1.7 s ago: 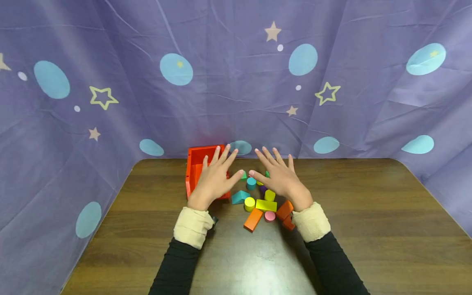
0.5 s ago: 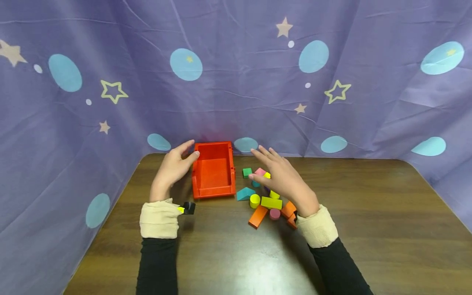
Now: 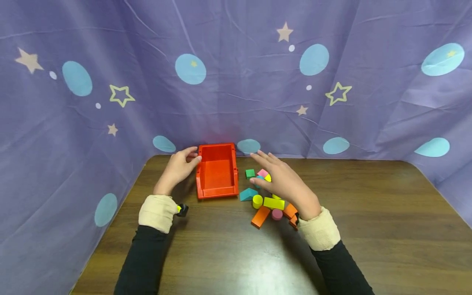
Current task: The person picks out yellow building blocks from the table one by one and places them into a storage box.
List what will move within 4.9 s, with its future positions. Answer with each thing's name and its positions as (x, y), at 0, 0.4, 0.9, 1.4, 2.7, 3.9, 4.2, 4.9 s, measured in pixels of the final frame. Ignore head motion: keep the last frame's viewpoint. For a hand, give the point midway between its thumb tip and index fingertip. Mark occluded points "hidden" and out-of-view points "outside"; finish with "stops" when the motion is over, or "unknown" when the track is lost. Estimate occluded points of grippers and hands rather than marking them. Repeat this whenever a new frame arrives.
right hand: (246, 168) (246, 169) (246, 172) (246, 175) (250, 199) stops

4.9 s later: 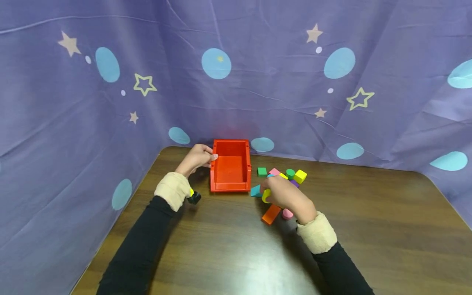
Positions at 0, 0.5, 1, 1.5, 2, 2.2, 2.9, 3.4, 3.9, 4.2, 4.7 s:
yellow cylinder block: (266, 196) (260, 183) (251, 171) (241, 161) (231, 154) (230, 152) (230, 155) (230, 159) (225, 160) hidden hidden
right hand: (262, 198) (252, 185) (243, 172) (233, 162) (224, 154) (223, 152) (226, 150) (222, 152) (216, 150) (215, 151) (216, 155)

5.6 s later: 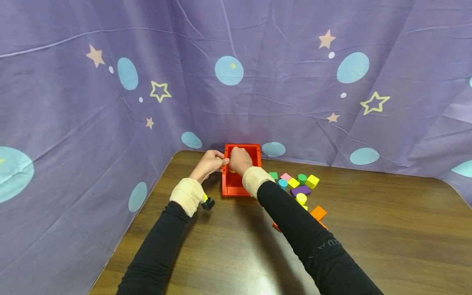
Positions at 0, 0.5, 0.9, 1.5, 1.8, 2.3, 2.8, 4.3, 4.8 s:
right hand: (226, 163) (226, 163) (227, 163) (233, 157) (236, 153) (237, 153) (243, 154) (282, 191) (284, 195)

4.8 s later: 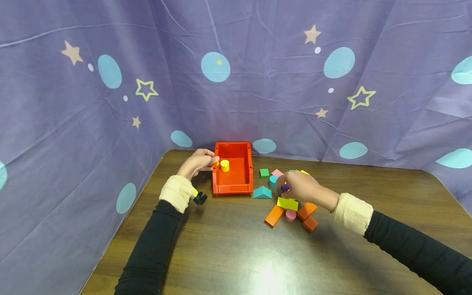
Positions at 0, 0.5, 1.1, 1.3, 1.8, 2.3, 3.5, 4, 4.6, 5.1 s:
right hand: (275, 192) (279, 197) (279, 197) (278, 197) (278, 199) (280, 200) (281, 201) (286, 200) (286, 202) (283, 199)

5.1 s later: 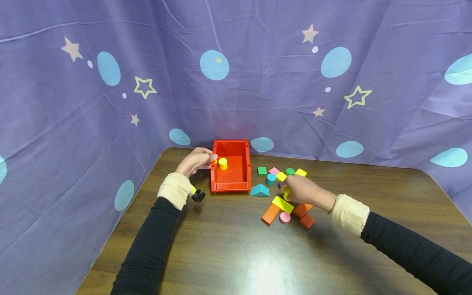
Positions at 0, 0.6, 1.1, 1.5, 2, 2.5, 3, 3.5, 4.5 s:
yellow cylinder block: (287, 194) (276, 180) (270, 171) (263, 167) (256, 164) (249, 162) (247, 161) (243, 159) (239, 158)
right hand: (280, 196) (269, 182) (260, 173) (254, 170) (247, 167) (241, 165) (238, 164) (235, 161) (232, 160)

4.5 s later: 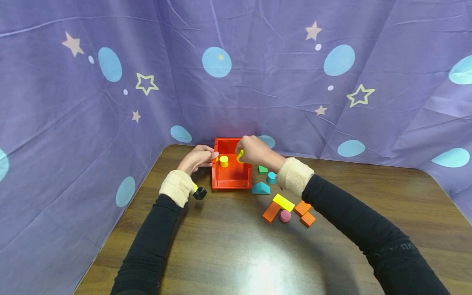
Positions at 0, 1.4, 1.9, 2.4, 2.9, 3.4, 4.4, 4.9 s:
yellow cylinder block: (240, 157) (224, 167) (225, 168) (226, 172) (225, 173) (225, 175) hidden hidden
right hand: (233, 158) (219, 162) (220, 164) (220, 166) (219, 168) (219, 169) stops

